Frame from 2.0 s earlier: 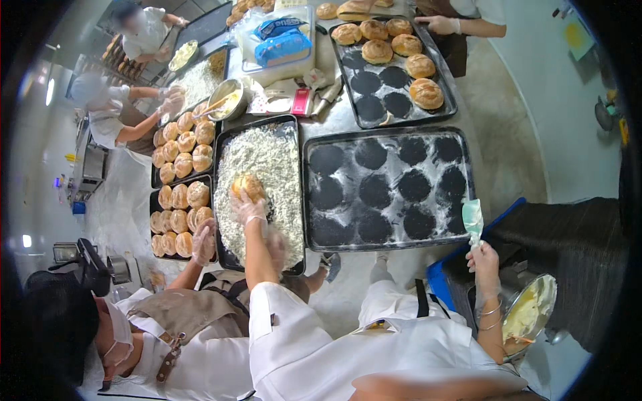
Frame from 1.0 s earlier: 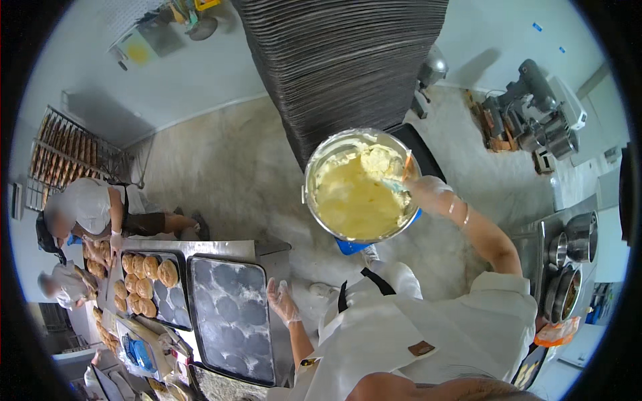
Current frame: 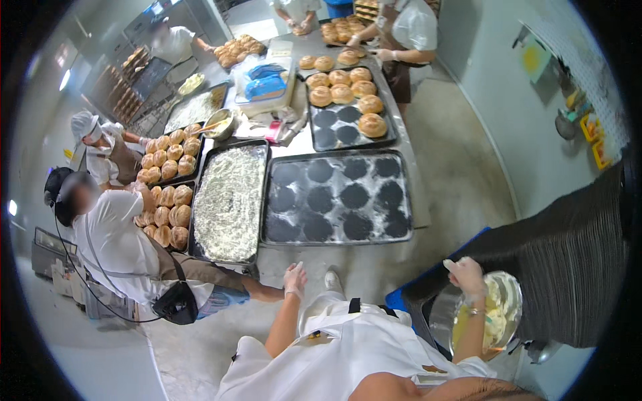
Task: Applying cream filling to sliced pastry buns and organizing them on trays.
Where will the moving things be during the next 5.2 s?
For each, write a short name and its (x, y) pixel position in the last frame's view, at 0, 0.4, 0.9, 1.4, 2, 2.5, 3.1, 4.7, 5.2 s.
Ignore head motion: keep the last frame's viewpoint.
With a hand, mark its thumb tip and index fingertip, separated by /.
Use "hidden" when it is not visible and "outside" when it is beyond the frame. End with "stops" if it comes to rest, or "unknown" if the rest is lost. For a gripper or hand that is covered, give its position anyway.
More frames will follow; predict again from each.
teal spatula: (450, 267) hidden hidden hidden hidden hidden hidden (477, 283) (477, 283)
black baking tray with round flour marks: (337, 197) (334, 199) (331, 202) (337, 203) (321, 199) (302, 202) (249, 213) (223, 216) (223, 216)
black tray of white crumb topping: (230, 203) (230, 203) (230, 203) (230, 203) (230, 203) (230, 203) (230, 203) (300, 202) (301, 195)
left hand: (300, 262)/(295, 262) (296, 244)/(299, 249) (296, 242)/(299, 244) (302, 240)/(302, 240) (282, 238)/(282, 239) (261, 246)/(260, 245) (256, 249)/(252, 250) (303, 258)/(304, 247) (305, 253)/(297, 251)
right hand: (448, 263)/(457, 276) (407, 213)/(420, 219) (404, 212)/(412, 218) (415, 214)/(413, 217) (417, 211)/(416, 212) (383, 202)/(380, 201) (295, 222)/(297, 228) (343, 244)/(342, 243) (407, 246)/(406, 244)

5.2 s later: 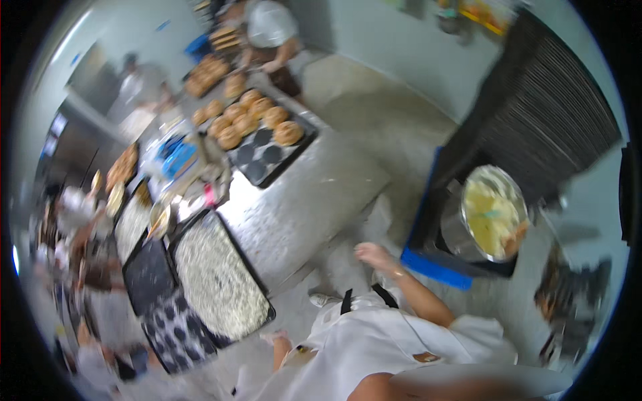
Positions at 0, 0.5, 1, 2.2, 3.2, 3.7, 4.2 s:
teal spatula: (488, 215) (488, 215) (488, 215) (488, 215) (488, 215) (488, 215) (481, 245)
black baking tray of buns: (260, 135) (260, 135) (260, 135) (280, 176) (279, 189) stops
golden sliced bun: (288, 133) (288, 133) (288, 133) (288, 133) (344, 227) (391, 265) (382, 272)
left hand: (266, 324)/(261, 323) (280, 312)/(281, 311) (293, 274)/(293, 272) (293, 254)/(295, 255) (329, 208)/(331, 206) (424, 292)/(429, 265) (413, 283)/(420, 265)
right hand: (359, 257)/(358, 253) (405, 272)/(403, 268) (356, 248)/(347, 241) (324, 225)/(322, 224) (344, 218)/(353, 209) (444, 266)/(449, 249) (471, 250)/(470, 245)

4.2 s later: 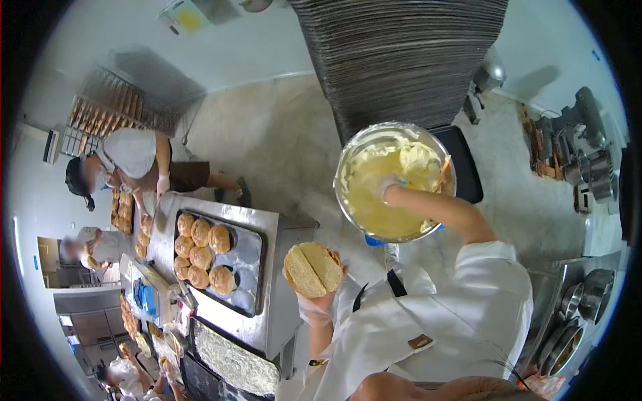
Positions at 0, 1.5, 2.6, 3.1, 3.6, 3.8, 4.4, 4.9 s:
teal spatula: (399, 181) (283, 231) (238, 246) (253, 239) (312, 224) (309, 220) (269, 310) (236, 277)
golden sliced bun: (313, 269) (236, 312) (238, 370) stops
golden sliced bun: hidden (215, 277) (242, 260) (247, 275) (275, 261) (280, 266) (245, 300) (204, 370)
left hand: (313, 271)/(315, 251) (235, 302)/(239, 282) (232, 249)/(236, 251) (225, 272)/(237, 257) (255, 259)/(268, 240) (257, 263)/(267, 246) (232, 309)/(232, 290) (197, 364)/(198, 366)
right hand: (390, 194)/(388, 190) (306, 231)/(305, 226) (242, 253)/(245, 255) (264, 249)/(267, 256) (340, 226)/(319, 212) (348, 221)/(326, 201) (288, 296)/(270, 297) (247, 280)/(250, 281)

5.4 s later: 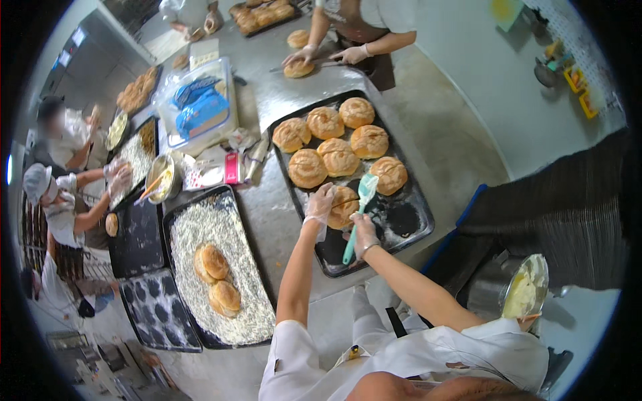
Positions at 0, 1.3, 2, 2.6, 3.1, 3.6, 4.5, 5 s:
teal spatula: (360, 209) (492, 287) (527, 302) (489, 318) (440, 300) (427, 247) (398, 213) (409, 217)
golden sliced bun: (341, 207) (498, 314) (508, 293) (451, 294) (361, 293) (235, 293) (217, 254) (217, 254)
golden sliced bun: hidden hidden hidden hidden (359, 201) (359, 201) (359, 201) (381, 221)
left hand: (332, 187)/(328, 181) (494, 309)/(496, 294) (506, 278)/(519, 277) (432, 294)/(456, 277) (328, 299)/(352, 278) (219, 293)/(220, 283) (296, 206)/(293, 198) (372, 207)/(366, 200)
right hand: (352, 214)/(352, 213) (486, 277)/(485, 275) (528, 313)/(529, 312) (499, 310)/(503, 309) (446, 312)/(444, 310) (432, 258)/(424, 265) (389, 219)/(387, 219) (407, 227)/(403, 217)

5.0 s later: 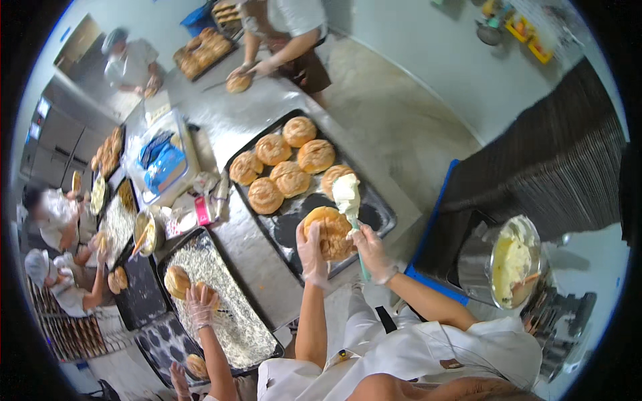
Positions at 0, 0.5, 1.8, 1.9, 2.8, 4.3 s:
teal spatula: (354, 221) (484, 246) (502, 294) (498, 286) (395, 268) (363, 217)
golden sliced bun: (327, 233) (465, 266) (478, 274) (476, 278) (225, 350) (235, 335)
golden sliced bun: (239, 82) (239, 82) (239, 82) (239, 82) (239, 82) (329, 234)
left hand: (313, 223)/(310, 217) (463, 266)/(470, 249) (450, 257)/(467, 244) (446, 264)/(464, 249) (219, 333)/(217, 328) (296, 237)/(317, 229)
right hand: (353, 231)/(349, 222) (485, 258)/(476, 253) (515, 293)/(513, 288) (511, 289)/(509, 283) (402, 273)/(397, 279) (362, 225)/(356, 225)

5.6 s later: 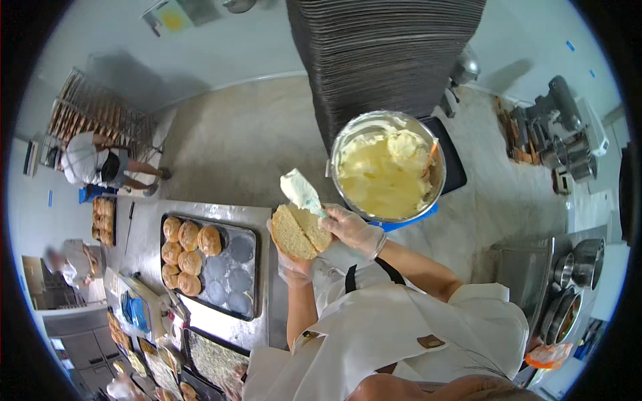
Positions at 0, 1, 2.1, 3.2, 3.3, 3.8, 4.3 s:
teal spatula: (319, 211) (344, 183) (243, 264) (205, 273) (206, 277) (219, 265) (285, 223)
golden sliced bun: (300, 230) (318, 233) (210, 375) (214, 371) (214, 371) hidden hidden
golden sliced bun: (189, 284) (189, 284) (189, 284) (197, 281) (200, 287) (214, 294) (275, 258)
left hand: (310, 235)/(298, 216) (281, 230)/(301, 207) (210, 374)/(203, 362) (187, 266)/(194, 269) (190, 274)/(199, 279) (201, 297)/(209, 283) (304, 262)/(282, 245)
right hand: (321, 221)/(316, 214) (359, 182)/(360, 182) (244, 263)/(255, 268) (202, 279)/(204, 275) (204, 283)/(206, 279) (222, 277)/(220, 271) (299, 230)/(291, 221)

